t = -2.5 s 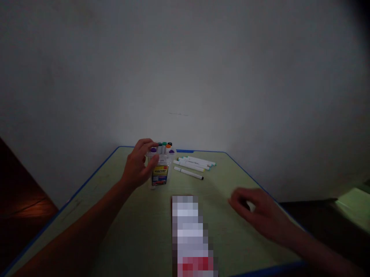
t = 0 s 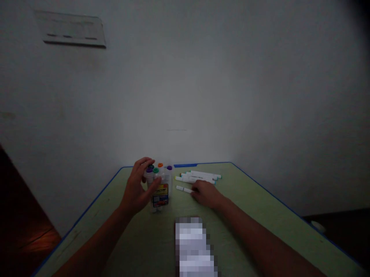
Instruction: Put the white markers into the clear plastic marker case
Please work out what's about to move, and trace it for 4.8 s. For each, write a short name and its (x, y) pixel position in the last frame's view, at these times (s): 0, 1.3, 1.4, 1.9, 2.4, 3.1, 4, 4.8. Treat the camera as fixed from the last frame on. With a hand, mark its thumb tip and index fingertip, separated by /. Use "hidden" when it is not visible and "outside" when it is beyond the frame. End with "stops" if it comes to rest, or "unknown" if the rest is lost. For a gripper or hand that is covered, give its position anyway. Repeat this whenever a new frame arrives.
white marker with black cap: (190, 191) (158, 143) (163, 153) (154, 162) hidden hidden hidden hidden
white marker with yellow cap: (190, 181) (190, 181) (190, 181) (190, 181) (190, 181) hidden (197, 182) (197, 175)
left hand: (158, 177)/(155, 163) (159, 180)/(144, 157) (159, 180)/(144, 156) (160, 180)/(156, 165) (160, 180)/(157, 166) (159, 180)/(154, 163) (161, 181)/(155, 163) (164, 181)/(157, 165)
right hand: (194, 194)/(194, 195) (167, 148)/(168, 151) (172, 157)/(172, 157) (163, 158)/(160, 162) (174, 156)/(173, 159) (186, 188)/(181, 179) (206, 172)/(211, 171) (209, 170)/(209, 173)

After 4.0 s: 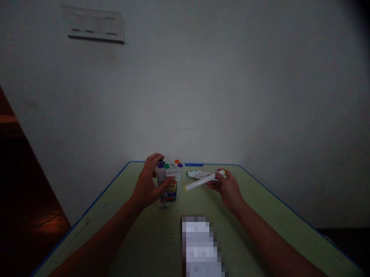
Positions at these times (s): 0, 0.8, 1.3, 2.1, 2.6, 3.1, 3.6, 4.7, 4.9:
white marker with yellow cap: (204, 181) (206, 174) (204, 172) (204, 174) (203, 178) (203, 177) (199, 187) stops
right hand: (214, 172)/(218, 171) (216, 171)/(217, 173) (217, 172)/(218, 173) (216, 173)/(218, 174) (211, 176)/(213, 176) (212, 176)/(213, 176) (203, 191)/(206, 189) (194, 236)/(197, 247) (203, 204)/(199, 206)

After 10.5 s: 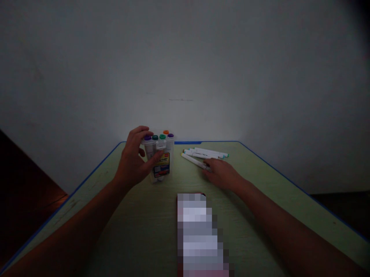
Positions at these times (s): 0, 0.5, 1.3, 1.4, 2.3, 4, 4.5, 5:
right hand: (205, 170)/(204, 168) (205, 171)/(204, 168) (205, 171)/(205, 169) (205, 171)/(204, 169) (202, 172)/(202, 161) (239, 262)/(214, 246) (231, 252)/(214, 226) (241, 253)/(222, 228)

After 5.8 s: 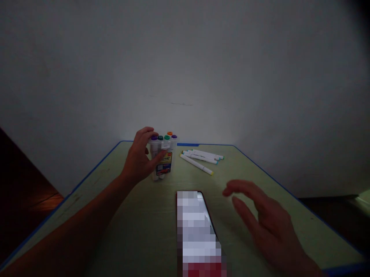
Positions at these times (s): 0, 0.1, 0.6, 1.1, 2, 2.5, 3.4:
white marker with yellow cap: (197, 164) (197, 164) (197, 164) (197, 163) (196, 147) (203, 137) (162, 121)
left hand: (164, 152)/(158, 136) (163, 151)/(158, 136) (162, 152)/(156, 135) (162, 152)/(156, 134) (160, 150)/(155, 135) (158, 151)/(155, 137) (159, 152)/(152, 129)
right hand: (233, 197)/(225, 193) (219, 165)/(213, 164) (206, 159)/(202, 160) (203, 164)/(201, 163) (204, 159)/(203, 160) (221, 136)/(216, 140) (184, 111)/(189, 112)

